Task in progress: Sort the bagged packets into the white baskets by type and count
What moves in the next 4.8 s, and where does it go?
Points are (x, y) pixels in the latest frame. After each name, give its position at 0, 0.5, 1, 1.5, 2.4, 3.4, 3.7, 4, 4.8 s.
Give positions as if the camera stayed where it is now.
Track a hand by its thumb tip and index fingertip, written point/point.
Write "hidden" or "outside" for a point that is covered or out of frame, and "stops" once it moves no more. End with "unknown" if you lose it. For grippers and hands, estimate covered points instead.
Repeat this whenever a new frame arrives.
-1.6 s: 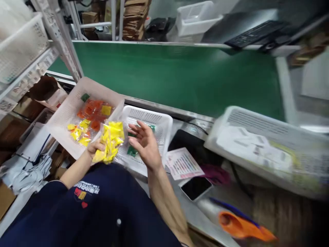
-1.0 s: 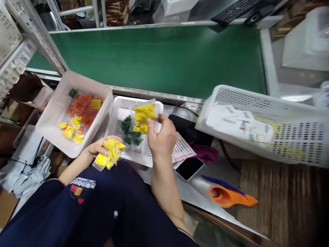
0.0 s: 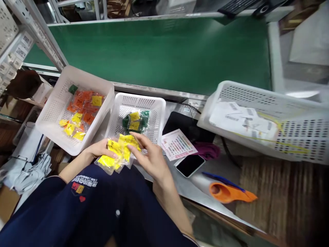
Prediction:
bunch of yellow packets: (114, 154) (112, 152) (113, 151) (140, 133) (139, 137) hidden hidden hidden hidden
yellow packet: (130, 143) (138, 121) (135, 117) (135, 117) (135, 117) (135, 117) hidden hidden hidden
bunch of orange packets: (82, 102) (82, 102) (82, 102) (84, 106) (78, 118) (113, 149) (114, 147) (132, 143) (131, 134)
left hand: (119, 159)/(125, 148) (118, 155)/(120, 135) (121, 147)/(119, 135) (93, 110)/(90, 99) (83, 108)/(78, 110) (118, 154)/(122, 135) (116, 138)/(114, 126) (116, 144)/(112, 113) (73, 112)/(72, 105)
right hand: (128, 145)/(127, 134) (127, 136)/(133, 131) (140, 128)/(158, 117) (137, 140)/(148, 129) (121, 137)/(123, 123) (124, 137)/(124, 136) (126, 135)/(135, 118) (125, 141)/(127, 134) (129, 144)/(132, 132)

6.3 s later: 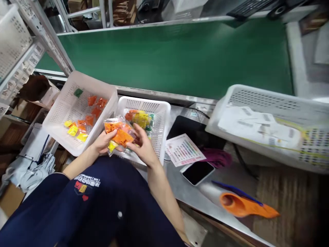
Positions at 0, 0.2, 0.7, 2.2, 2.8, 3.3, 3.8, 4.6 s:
bunch of orange and yellow packets: (118, 133) (120, 136) (121, 133) (125, 129) stops
handful of orange and yellow packets: (81, 127) (81, 127) (81, 127) (73, 122) (110, 147) (117, 159) (118, 157) (112, 158)
orange packet: hidden hidden hidden hidden hidden (132, 155) (125, 154) (143, 156)
left hand: (119, 129)/(121, 128) (121, 132)/(123, 128) (126, 136)/(131, 133) (75, 124)/(74, 116) (111, 145)/(114, 135) (118, 157)/(122, 150) (118, 157)/(123, 150) (116, 154)/(124, 148)
right hand: (125, 141)/(132, 125) (124, 138)/(128, 135) (125, 137)/(122, 134) (136, 138)/(138, 131) (112, 154)/(115, 129) (140, 155)/(136, 157) (127, 157)/(132, 141) (148, 151)/(151, 147)

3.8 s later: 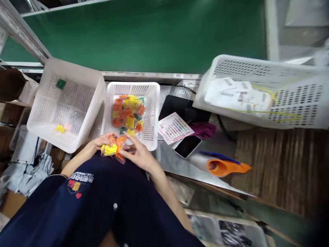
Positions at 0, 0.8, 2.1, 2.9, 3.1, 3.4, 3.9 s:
handful of orange and yellow packets: (113, 147) (108, 149) (115, 137) (109, 138) (110, 139) (109, 143) (57, 132)
orange packet: (120, 142) (138, 142) hidden hidden hidden hidden hidden
orange packet: hidden hidden hidden (112, 133) (114, 135) (127, 122) (132, 118)
left hand: (114, 147)/(118, 139) (112, 144)/(118, 137) (118, 128)/(115, 132) (108, 123)/(113, 124) (110, 123)/(114, 124) (114, 129)/(115, 128) (66, 127)/(57, 125)
right hand: (122, 145)/(125, 129) (142, 136)/(144, 131) (135, 153)/(131, 148) (116, 138)/(117, 124) (115, 139)/(114, 135) (131, 130)/(133, 128) (129, 131)/(132, 123)

